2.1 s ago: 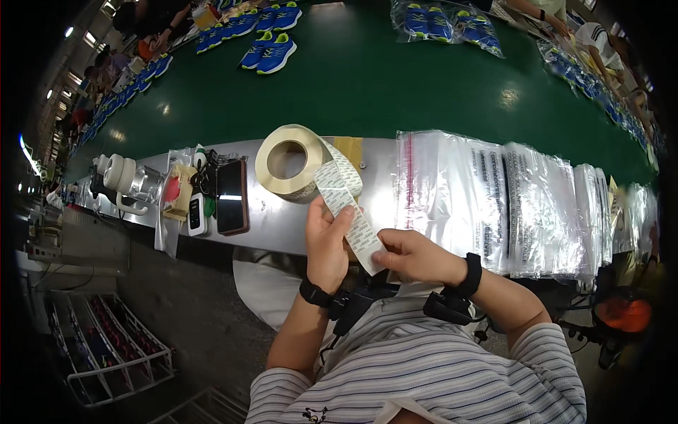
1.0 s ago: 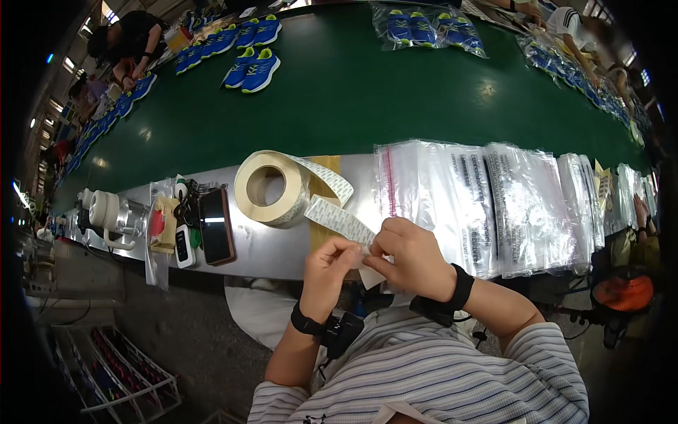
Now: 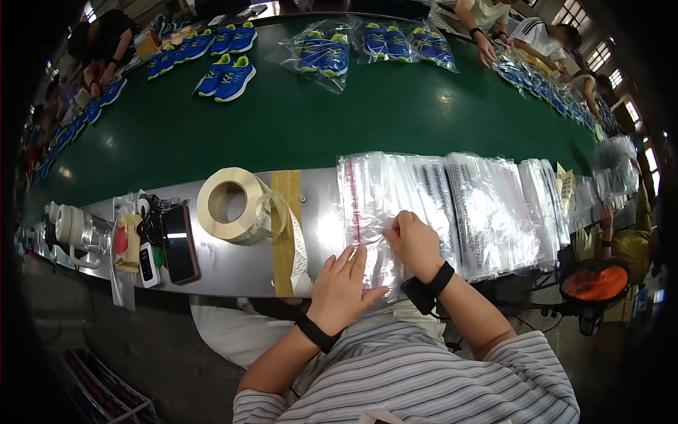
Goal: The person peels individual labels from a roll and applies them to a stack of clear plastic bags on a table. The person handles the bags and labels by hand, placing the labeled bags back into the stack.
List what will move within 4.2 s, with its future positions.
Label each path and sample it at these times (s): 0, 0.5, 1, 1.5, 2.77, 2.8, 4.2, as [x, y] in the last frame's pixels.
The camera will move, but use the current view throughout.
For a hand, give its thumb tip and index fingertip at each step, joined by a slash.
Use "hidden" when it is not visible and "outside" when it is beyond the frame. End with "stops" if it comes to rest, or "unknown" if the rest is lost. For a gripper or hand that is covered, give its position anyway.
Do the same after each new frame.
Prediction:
clear plastic bag: [396, 220] [409, 206] [411, 220] [410, 226] [498, 218] stops
small printed label: [396, 261] [432, 258] [417, 217] [405, 234] hidden hidden hidden
small printed label: hidden hidden hidden hidden [332, 255] [333, 254] [374, 253]
left hand: [384, 288]/[365, 249] [422, 256]/[428, 238] [417, 222]/[421, 212] [358, 229]/[382, 234] [322, 260]/[315, 247] [316, 260]/[305, 246] [368, 266]/[357, 248]
right hand: [384, 233]/[400, 227] [406, 236]/[406, 228] [460, 221]/[454, 224] [414, 261]/[415, 240] [351, 265]/[346, 265] [352, 264]/[346, 263] [417, 228]/[420, 229]

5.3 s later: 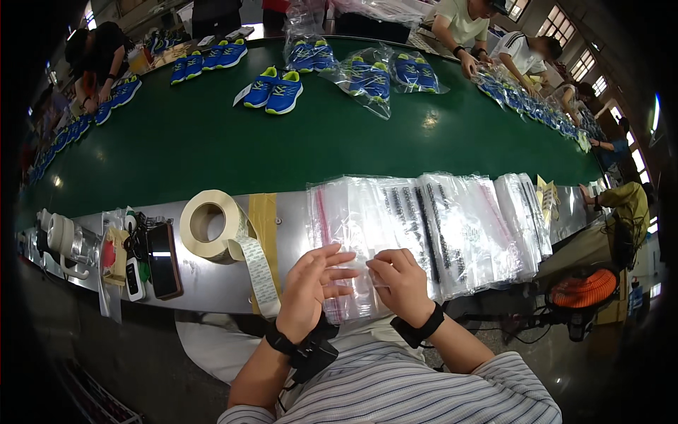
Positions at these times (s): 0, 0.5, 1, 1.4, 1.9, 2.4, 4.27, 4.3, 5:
clear plastic bag: [371, 246] [479, 229] [468, 230] stops
clear plastic bag: hidden [366, 242] [366, 242] [366, 242] [366, 242] [374, 230] [370, 236] stops
small printed label: hidden hidden [279, 287] [286, 286] [265, 274] hidden hidden hidden hidden
left hand: [323, 254]/[340, 247] [300, 308]/[285, 277] [280, 284]/[282, 276] [283, 298]/[269, 282] [259, 280]/[262, 277] [342, 306]/[332, 268] [330, 301]/[330, 276] [330, 301]/[330, 276] [341, 307]/[330, 277]
right hand: [373, 274]/[373, 260] [522, 257]/[527, 252] [308, 304]/[305, 297] [300, 286]/[303, 288] [313, 282]/[325, 282] [349, 258]/[365, 253] [353, 245]/[363, 239] [353, 245]/[364, 238] [358, 242]/[375, 238]

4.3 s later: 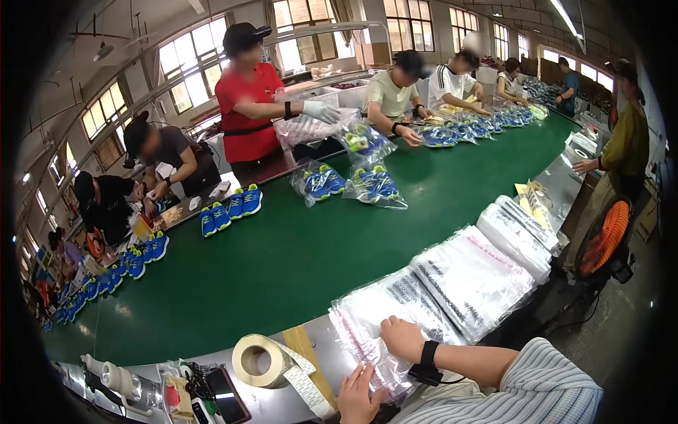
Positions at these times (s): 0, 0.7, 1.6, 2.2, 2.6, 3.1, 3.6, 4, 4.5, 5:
clear plastic bag: [390, 326] [388, 330] [385, 332] [386, 331] [385, 329] [388, 326] [392, 328] [382, 333] [377, 338] [452, 287]
small printed label: hidden hidden hidden [332, 383] [355, 357] [380, 324] [398, 322] [400, 327] hidden hidden
left hand: [378, 386]/[370, 368] [388, 388]/[370, 369] [382, 388]/[370, 370] [346, 376]/[354, 369] [378, 333]/[392, 328] [389, 326]/[397, 317] [406, 330]/[408, 318] [387, 319]/[404, 315] [354, 368]/[355, 354] [316, 415]/[291, 400]
right hand: [381, 338]/[388, 330] [384, 335]/[396, 326] [402, 314]/[409, 314] [397, 326]/[402, 327] [399, 328]/[399, 327] [417, 311]/[419, 313] [427, 295]/[422, 302] [414, 342]/[402, 317] [416, 331]/[407, 330] [511, 277]/[513, 263]

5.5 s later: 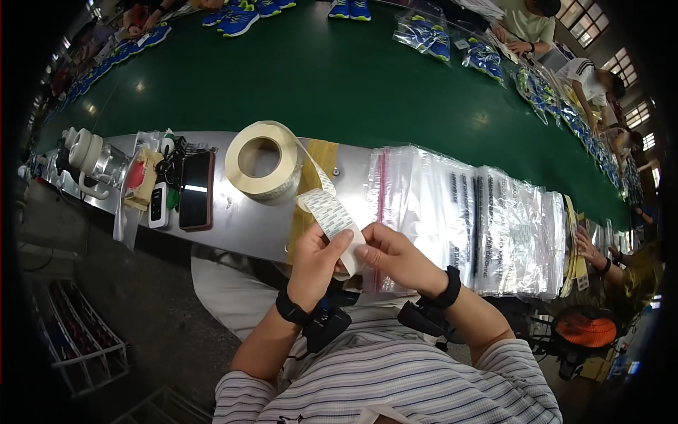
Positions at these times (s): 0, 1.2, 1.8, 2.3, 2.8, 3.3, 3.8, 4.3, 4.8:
clear plastic bag: [422, 215] [426, 213] [426, 216] [423, 207] [431, 196] [424, 205] [415, 207] [444, 219] [517, 235]
small printed label: [343, 229] hidden hidden [442, 211] hidden hidden hidden hidden hidden
left hand: [349, 237]/[349, 229] [386, 282]/[385, 248] [382, 285]/[380, 250] [434, 206]/[446, 212] [445, 208]/[458, 213] [418, 196]/[425, 212] [407, 235]/[412, 233] [395, 238]/[387, 214] [307, 253]/[286, 229]
right hand: [360, 250]/[356, 243] [395, 235]/[414, 222] [407, 228]/[417, 226] [424, 221]/[422, 222] [452, 233]/[452, 215] [428, 258]/[438, 229] [435, 241]/[437, 241] [514, 224]/[508, 227] [545, 266]/[553, 259]

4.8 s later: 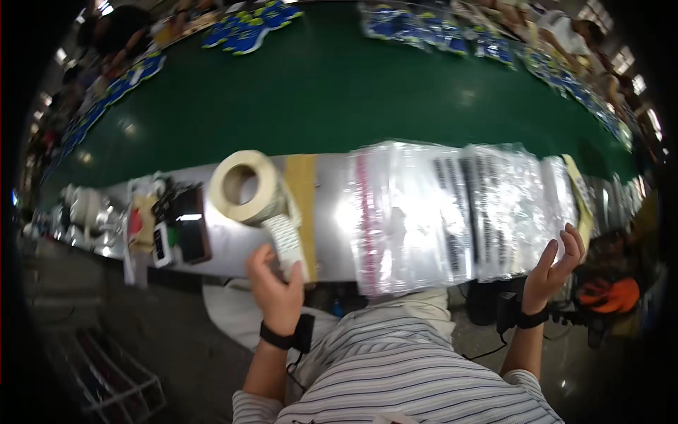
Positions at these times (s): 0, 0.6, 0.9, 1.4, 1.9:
left hand: [300, 267]/[275, 248] [287, 271]/[295, 262] [282, 270]/[296, 257] [310, 245]/[296, 241] [322, 237]/[323, 245]
right hand: [551, 239]/[557, 230] [299, 234]/[301, 225] [316, 203]/[320, 206] [315, 188]/[302, 197] [345, 276]/[335, 273]

